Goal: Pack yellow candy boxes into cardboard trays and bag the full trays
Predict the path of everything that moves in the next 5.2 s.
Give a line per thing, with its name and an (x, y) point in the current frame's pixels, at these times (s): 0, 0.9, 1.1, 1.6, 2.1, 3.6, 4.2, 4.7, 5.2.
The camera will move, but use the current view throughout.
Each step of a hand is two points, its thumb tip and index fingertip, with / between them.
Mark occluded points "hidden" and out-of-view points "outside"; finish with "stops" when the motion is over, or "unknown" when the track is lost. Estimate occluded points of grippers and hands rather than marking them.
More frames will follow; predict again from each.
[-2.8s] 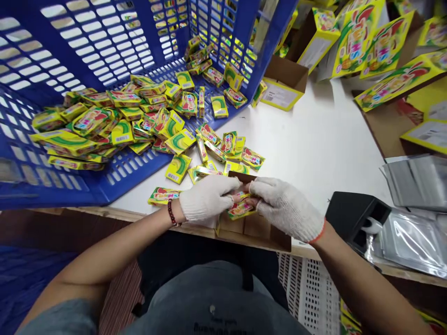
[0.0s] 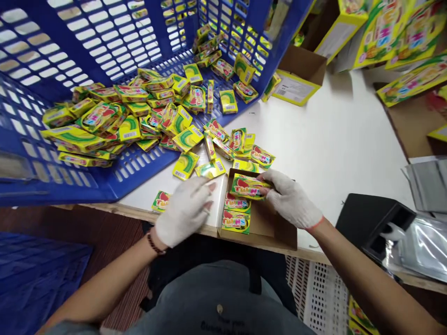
yellow candy box: (250, 187) (237, 185) (244, 181) stops
yellow candy box: (163, 202) (219, 198) (223, 195) (264, 225) (260, 226) (264, 225) stops
yellow candy box: (185, 166) (185, 166) (185, 166) (190, 163) (216, 181) (267, 206) stops
yellow candy box: (211, 169) (211, 169) (211, 169) (211, 169) (213, 170) (233, 177) (269, 195) (266, 186) hidden
left hand: (210, 202)/(216, 189) (198, 203)/(208, 192) (221, 202)/(226, 185) (197, 176)/(187, 156) (206, 180)/(213, 179) (214, 173)/(221, 180) (260, 197)/(256, 200) (249, 220)/(245, 214) (282, 198)/(288, 193)
right hand: (260, 191)/(254, 186) (247, 192)/(238, 189) (246, 199)/(233, 188) (278, 224)/(270, 222) (262, 221)/(257, 215) (267, 186)/(267, 189) (291, 195)/(283, 193) (280, 187)/(274, 187) (297, 184)/(285, 180)

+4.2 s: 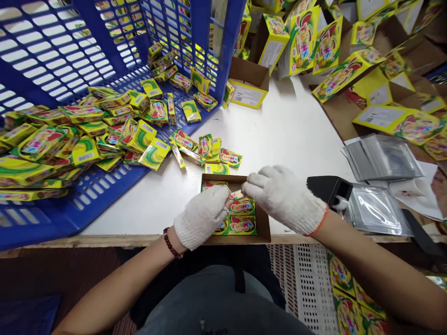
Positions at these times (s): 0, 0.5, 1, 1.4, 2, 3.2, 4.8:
yellow candy box: (230, 158) (230, 158) (230, 158) (230, 158) (230, 158) (225, 155) (239, 222)
yellow candy box: (205, 146) (205, 146) (205, 146) (205, 146) (205, 146) (206, 144) (223, 223)
left hand: (227, 198)/(226, 202) (225, 222)/(222, 217) (250, 195)/(256, 189) (245, 207)/(253, 192) (246, 220)/(251, 198) (211, 148)/(203, 140) (235, 205)/(232, 190)
right hand: (253, 191)/(247, 190) (248, 185)/(244, 186) (261, 180)/(252, 178) (261, 182)/(251, 181) (262, 182)/(252, 183) (227, 163)/(224, 150) (238, 223)/(233, 216)

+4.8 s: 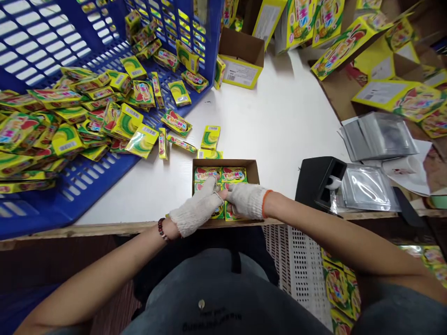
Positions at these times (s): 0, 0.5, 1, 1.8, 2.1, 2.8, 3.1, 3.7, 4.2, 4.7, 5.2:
yellow candy box: (232, 207) (234, 210) (240, 213) (239, 209) stops
yellow candy box: (211, 137) (211, 137) (211, 137) (238, 180) (234, 188) (238, 188) stops
yellow candy box: (182, 144) (182, 144) (182, 144) (192, 133) (218, 161) (228, 170) (226, 170) (213, 173) (208, 172) stops
yellow candy box: (210, 154) (210, 154) (210, 154) (210, 154) (210, 154) (210, 154) (210, 154) (210, 154) (210, 154) (210, 154) (233, 143)
left hand: (225, 189)/(223, 176) (227, 194)/(227, 187) unknown
right hand: (230, 208)/(227, 201) (237, 212)/(228, 204) (239, 206)/(235, 202) (243, 173)/(235, 173) (233, 189)/(229, 185) (241, 168)/(235, 167) (240, 169)/(237, 170) (234, 170)/(235, 169) (240, 178)/(232, 174) (234, 155)/(227, 158) (232, 148)/(224, 134)

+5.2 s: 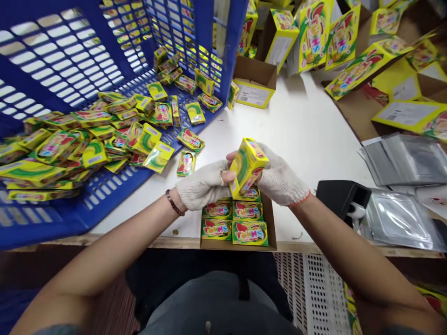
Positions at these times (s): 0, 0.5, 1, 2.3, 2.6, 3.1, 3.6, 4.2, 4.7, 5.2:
yellow candy box: (247, 167) (248, 189) (244, 191) (250, 189) stops
yellow candy box: (186, 164) (189, 160) (191, 157) (233, 200) (227, 203) (218, 208) stops
yellow candy box: (191, 140) (191, 140) (191, 140) (191, 140) (191, 140) (191, 140) (191, 140) (218, 150) (228, 152) (199, 158)
yellow candy box: (159, 157) (159, 157) (159, 157) (159, 157) (159, 157) (159, 157) (159, 157) (159, 157) (180, 166) (181, 159)
left hand: (241, 174)/(247, 165) (208, 155)/(204, 152) (194, 166)/(187, 158) (242, 203)/(244, 199) (242, 210)/(251, 196) unknown
right hand: (247, 174)/(239, 156) (255, 191)/(249, 194) (251, 208)/(247, 206) (258, 195)/(256, 196) (263, 182)/(254, 171) (260, 190)/(259, 178) (254, 233)/(254, 231) (211, 155)/(208, 143) (226, 154)/(230, 153) (205, 160)/(199, 155)

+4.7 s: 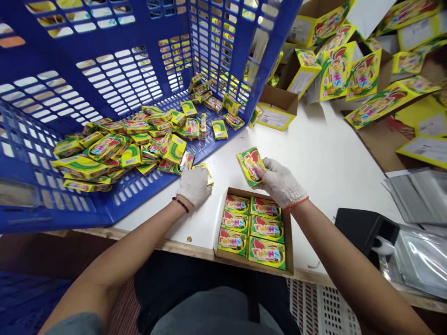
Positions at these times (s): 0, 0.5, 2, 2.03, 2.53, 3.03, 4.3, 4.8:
yellow candy box: (252, 167) (223, 169) (233, 244) (234, 246) (231, 244) (238, 244) stops
yellow candy box: (203, 174) (209, 168) (231, 224) (231, 223) (235, 218) stops
yellow candy box: (175, 149) (175, 149) (175, 149) (175, 149) (181, 151) (202, 174) (238, 202) (254, 202)
left hand: (211, 185)/(206, 177) (206, 167)/(209, 164) (224, 229)/(226, 216) (224, 230)/(226, 217) (185, 161)/(175, 151) (202, 180)/(195, 166) (229, 218)/(240, 208) (243, 237)/(244, 235)
right hand: (252, 168)/(254, 168) (230, 172)/(224, 167) (235, 242)/(233, 242) (235, 242)/(232, 241) (242, 246)/(238, 243) (258, 237)/(251, 241) (251, 211)/(242, 209) unknown

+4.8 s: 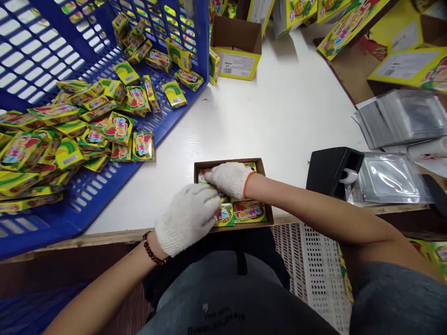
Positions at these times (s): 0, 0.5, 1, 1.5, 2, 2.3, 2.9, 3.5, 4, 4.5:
yellow candy box: (225, 172) (241, 169) (242, 169) (243, 171) (243, 171) (243, 171) (243, 171) hidden hidden hidden
yellow candy box: (143, 145) (143, 145) (143, 145) (143, 145) (143, 145) (143, 145) (142, 148) (197, 168) (209, 168) (207, 176)
left hand: (215, 210)/(218, 208) (225, 214)/(226, 213) (224, 220)/(231, 213) (223, 218)/(224, 218) (222, 221)/(226, 218) (224, 221)/(226, 220) (151, 156)/(139, 149) (182, 171)/(181, 158) (174, 171)/(174, 164) (197, 189)/(206, 184)

